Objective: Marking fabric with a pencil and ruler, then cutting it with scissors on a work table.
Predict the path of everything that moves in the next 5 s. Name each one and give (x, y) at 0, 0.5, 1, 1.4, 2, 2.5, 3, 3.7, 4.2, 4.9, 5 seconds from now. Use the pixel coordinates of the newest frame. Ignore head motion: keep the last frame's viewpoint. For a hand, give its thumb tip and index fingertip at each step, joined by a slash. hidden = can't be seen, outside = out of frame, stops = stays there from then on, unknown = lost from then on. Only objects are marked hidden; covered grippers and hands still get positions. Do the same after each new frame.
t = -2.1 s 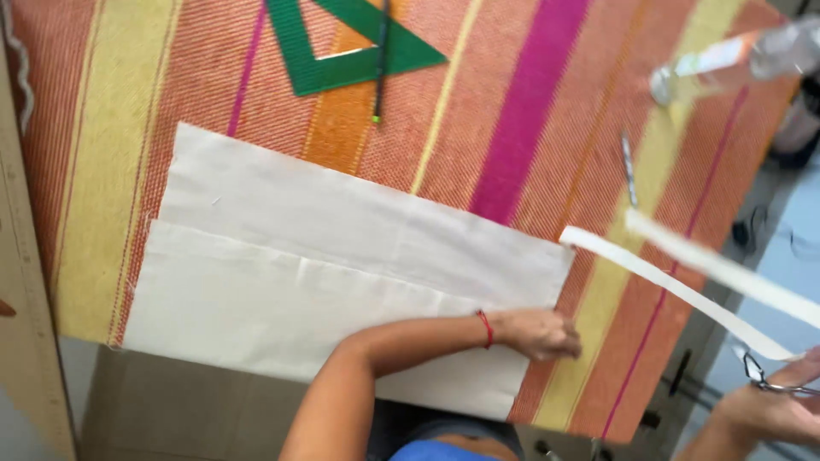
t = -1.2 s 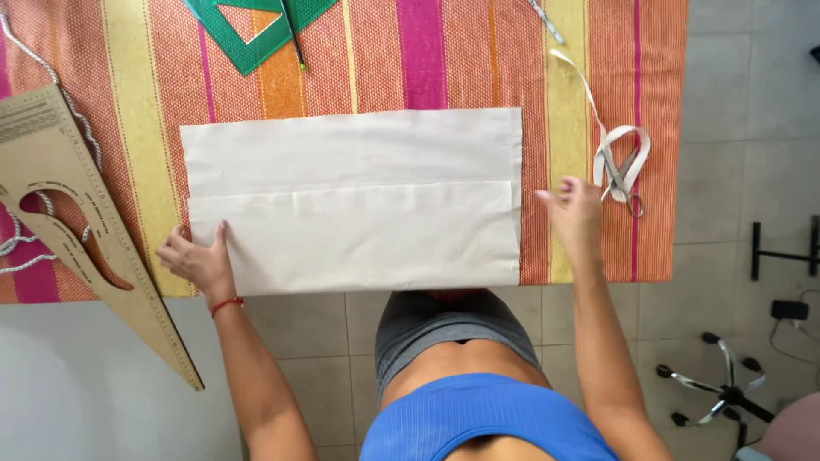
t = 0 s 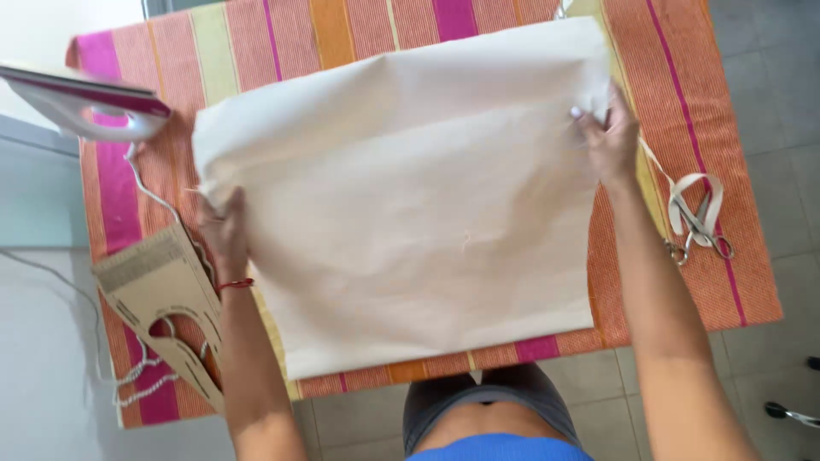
left hand: (237, 187)/(226, 178) (270, 206)/(245, 183) (278, 216)/(276, 193) stops
right hand: (580, 106)/(599, 76) (508, 198)/(507, 169) (510, 200)/(509, 173) (510, 203)/(509, 175) (505, 204)/(512, 182) (455, 231)/(467, 232) (475, 222)/(481, 225) stops

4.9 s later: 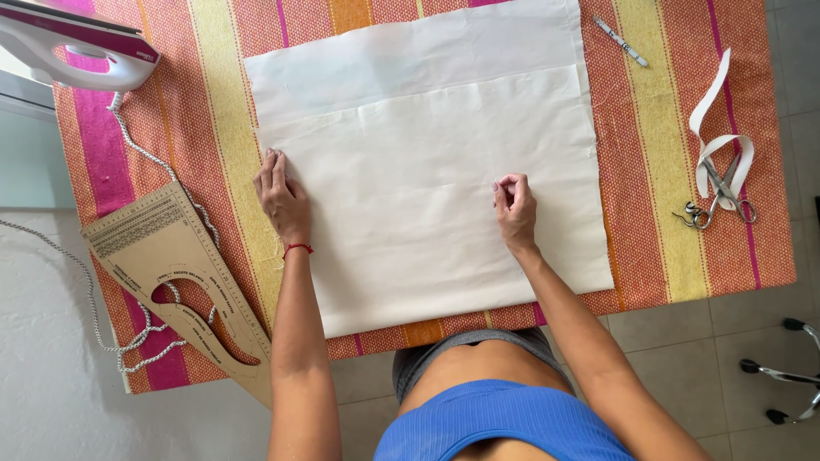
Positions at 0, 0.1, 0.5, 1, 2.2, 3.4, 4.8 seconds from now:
right hand: (495, 182)/(501, 185) (495, 182)/(500, 185) (495, 182)/(500, 185) (496, 183)/(501, 185) (643, 139)/(645, 142) (638, 144)/(640, 146) (630, 143)/(631, 146)

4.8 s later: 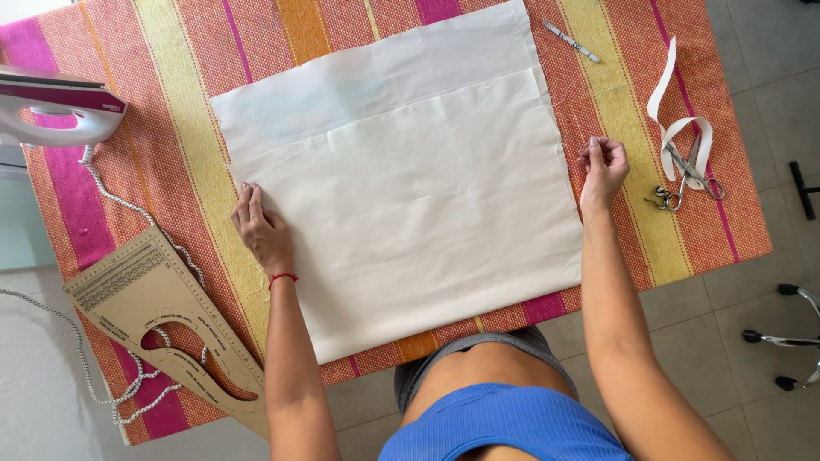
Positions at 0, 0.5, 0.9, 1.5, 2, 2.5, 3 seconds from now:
right hand: (592, 137)/(594, 140) (591, 137)/(593, 140) (590, 137)/(592, 139) (586, 143)/(588, 143) (574, 150)/(575, 147) stops

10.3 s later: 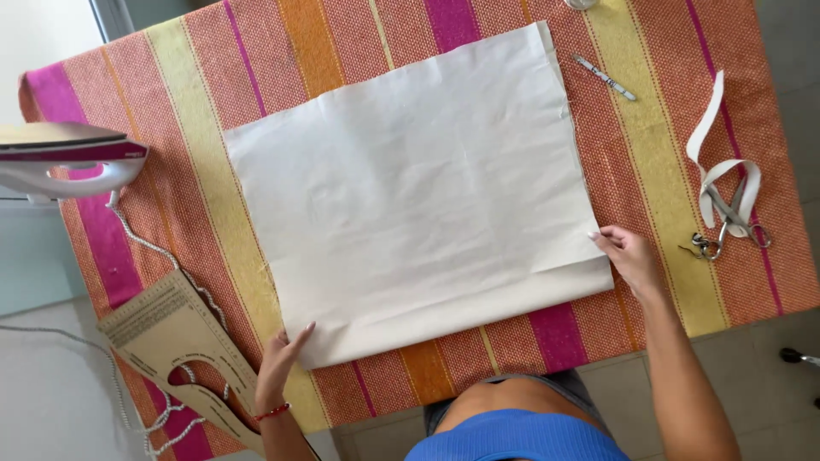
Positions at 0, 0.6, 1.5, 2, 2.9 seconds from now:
large white fabric piece: (416, 199) (417, 218) (416, 226) (419, 221) (424, 220)
left hand: (312, 331)/(313, 342) (321, 379)/(311, 401) (314, 388)/(319, 396) (294, 332)/(297, 337) (283, 246)/(287, 257)
right hand: (592, 237)/(592, 239) (612, 267)/(613, 262) (611, 293)/(614, 295) (602, 262)/(602, 259) (568, 155)/(573, 156)

